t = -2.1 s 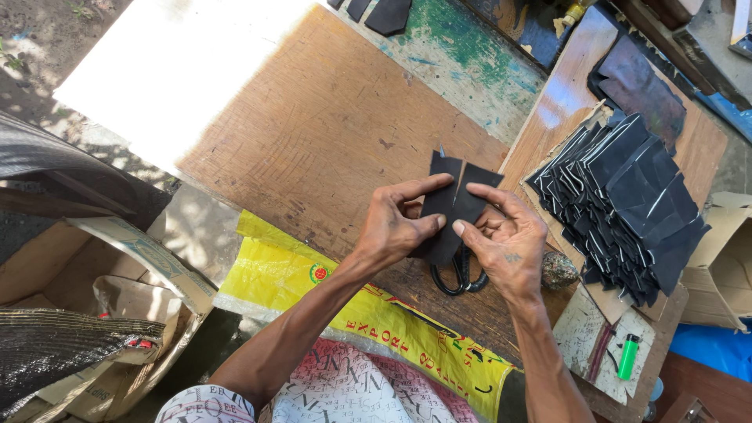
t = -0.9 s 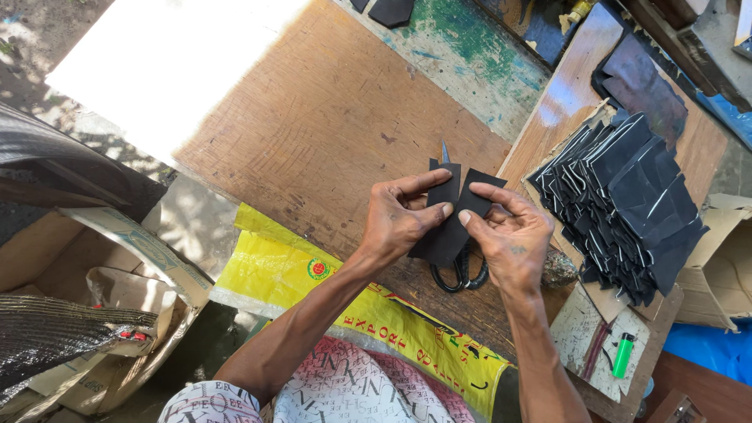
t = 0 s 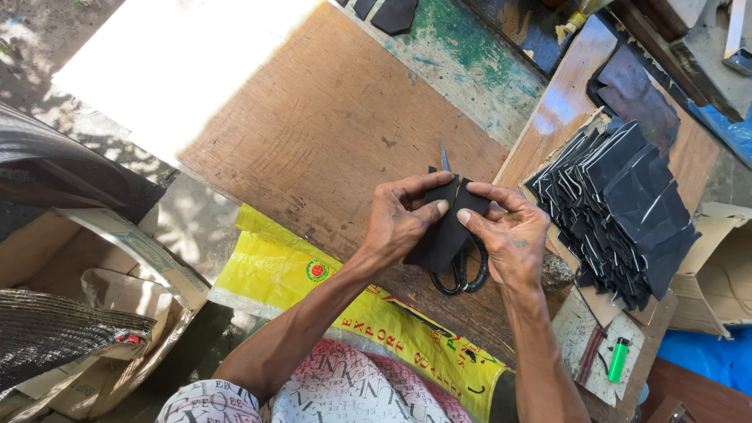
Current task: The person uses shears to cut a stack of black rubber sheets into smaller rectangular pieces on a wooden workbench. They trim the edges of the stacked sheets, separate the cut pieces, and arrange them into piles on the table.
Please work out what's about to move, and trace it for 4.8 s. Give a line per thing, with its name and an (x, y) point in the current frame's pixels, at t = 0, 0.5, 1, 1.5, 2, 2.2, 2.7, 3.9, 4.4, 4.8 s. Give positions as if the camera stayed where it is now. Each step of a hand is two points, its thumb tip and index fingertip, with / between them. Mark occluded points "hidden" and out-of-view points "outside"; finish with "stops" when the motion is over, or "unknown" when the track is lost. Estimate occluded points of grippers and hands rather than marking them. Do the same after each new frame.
black tapered rubber piece with notched corner: (449, 223) (448, 226) (443, 235) (441, 234) (441, 236) (442, 235) (439, 235) (438, 238) (440, 225) (423, 213)
left hand: (447, 207)/(451, 176) (447, 206)/(449, 178) (450, 208)/(449, 182) (447, 199)/(446, 185) (448, 199)/(445, 184) (449, 200)/(442, 180) (448, 193)/(435, 170) (448, 198)/(438, 182) (443, 193)/(433, 168) (427, 177)/(413, 157)
right hand: (463, 216)/(475, 187) (459, 216)/(470, 188) (471, 197)/(484, 177) (464, 204)/(475, 183) (465, 203)/(472, 187) (466, 204)/(473, 188) (467, 204)/(473, 191) (460, 199)/(464, 188) (459, 205)/(472, 175) (438, 189)/(459, 162)

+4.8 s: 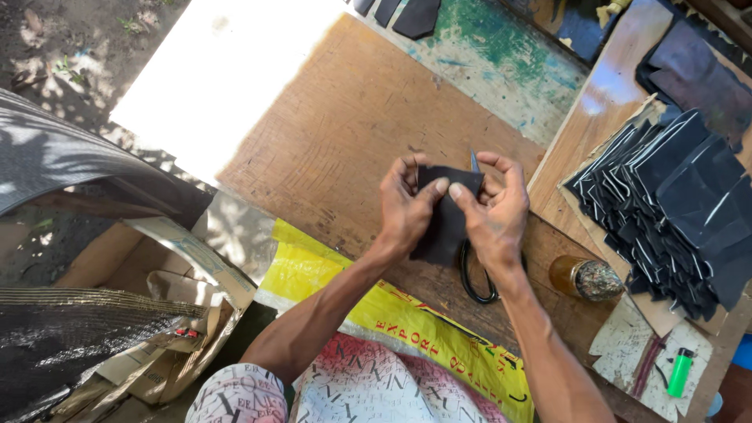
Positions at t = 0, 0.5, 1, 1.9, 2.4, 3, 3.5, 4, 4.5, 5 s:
black tapered rubber piece with notched corner: (444, 215) (436, 168) (353, 109) (341, 112) (341, 112) (355, 99) (428, 144) (469, 152) (478, 146) (477, 148)
black rubber piece with curved edge: outside outside outside outside outside (492, 129) (516, 149) (533, 157) (545, 153) (543, 154)
left hand: (445, 179)/(430, 160) (424, 164)/(423, 152) (342, 82)/(313, 53) outside (360, 1)/outside (358, 136)/(324, 87) (423, 178)/(420, 149) (470, 200)/(463, 157) (477, 199)/(470, 152) (479, 200)/(470, 153)
right hand: (455, 192)/(478, 164) (443, 189)/(437, 189) (447, 179)/(449, 186) (388, 9)/outside (423, 35)/(395, 35) (473, 169)/(479, 157) (490, 191)/(494, 180) (505, 199)/(511, 184) (507, 200)/(521, 177) (507, 202)/(520, 179)

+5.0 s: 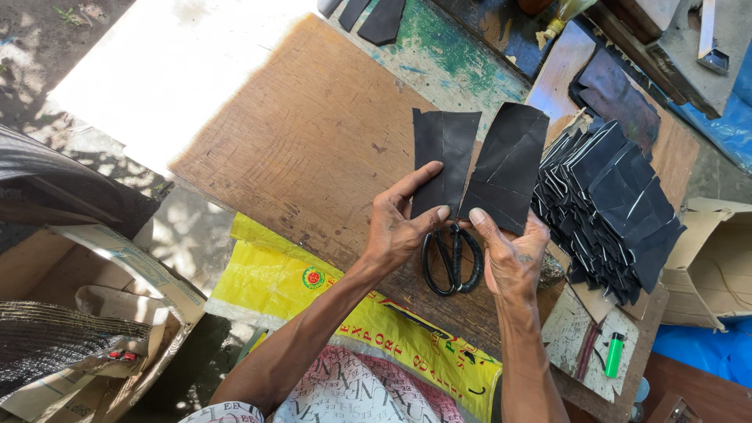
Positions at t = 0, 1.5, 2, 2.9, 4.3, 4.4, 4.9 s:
black tapered rubber piece with notched corner: (443, 161) (437, 162) (435, 163) (442, 172) (439, 175) (438, 175) (435, 181)
black rubber piece with curved edge: (505, 168) (500, 175) (495, 176) (495, 197) (492, 200) stops
left hand: (448, 211)/(438, 166) (446, 208)/(434, 168) (447, 210)/(435, 171) (449, 217)/(447, 172) (449, 215)/(442, 172) (450, 215)/(442, 172) (449, 220)/(455, 175)
right hand: (474, 213)/(486, 191) (462, 217)/(477, 200) (457, 217)/(473, 201) (467, 216)/(478, 192) (465, 214)/(478, 191) (463, 215)/(477, 192) (462, 223)/(474, 197)

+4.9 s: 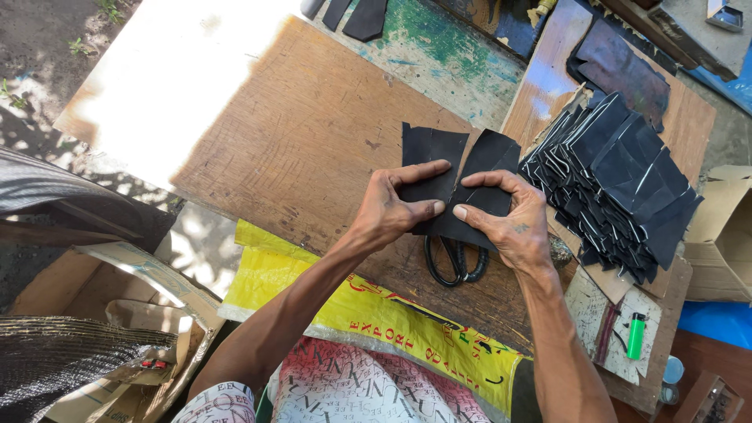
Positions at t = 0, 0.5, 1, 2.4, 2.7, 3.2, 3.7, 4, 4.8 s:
black tapered rubber piece with notched corner: (429, 174) (423, 176) (421, 181) (428, 183) (429, 187) (424, 192) stops
black rubber piece with curved edge: (482, 190) (476, 191) (474, 195) (477, 202) (479, 204) (474, 205) stops

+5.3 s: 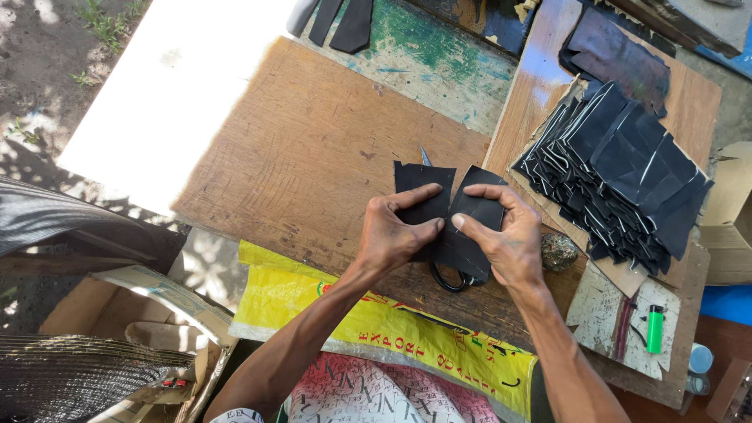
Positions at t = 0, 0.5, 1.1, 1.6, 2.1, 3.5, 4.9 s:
black tapered rubber piece with notched corner: (422, 207) (421, 220) (414, 227) (415, 225) (415, 226) (417, 237) (417, 241)
black rubber piece with curved edge: (472, 220) (473, 225) (467, 229) (466, 223) (466, 223) (466, 241) (464, 246)
left hand: (440, 223)/(437, 186) (439, 225)/(440, 185) (425, 214)/(442, 187) (430, 216)/(442, 189) (430, 216)/(441, 190) (437, 214)/(445, 194) (441, 203)/(441, 191)
right hand: (456, 220)/(468, 191) (461, 223)/(469, 191) (455, 224)/(462, 192) (447, 220)/(457, 191) (444, 223)/(452, 195) (455, 220)/(460, 196) (457, 208)/(461, 191)

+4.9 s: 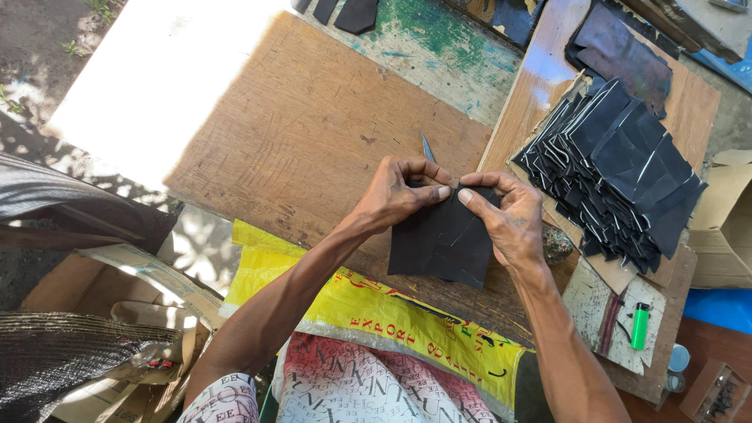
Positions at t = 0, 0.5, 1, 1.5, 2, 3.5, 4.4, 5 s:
black tapered rubber piece with notched corner: (419, 229) (420, 224) (418, 230) (418, 235) (420, 232) (408, 236) (392, 198) (345, 160)
black rubber piece with curved edge: (468, 236) (469, 234) (466, 237) (466, 241) (471, 241) (459, 243) (445, 194) (385, 149)
left hand: (446, 191)/(447, 180) (448, 191)/(448, 179) (446, 194)/(447, 185) (445, 202)/(447, 190) (444, 203)/(444, 170) (440, 204)/(442, 177) (417, 180)/(398, 151) (346, 183)/(330, 143)
right hand: (463, 197)/(467, 181) (471, 196)/(483, 178) (469, 196)/(487, 176) (462, 200)/(480, 180) (467, 203)/(475, 170) (450, 211)/(463, 163) (427, 185)/(430, 185) (365, 186)/(368, 152)

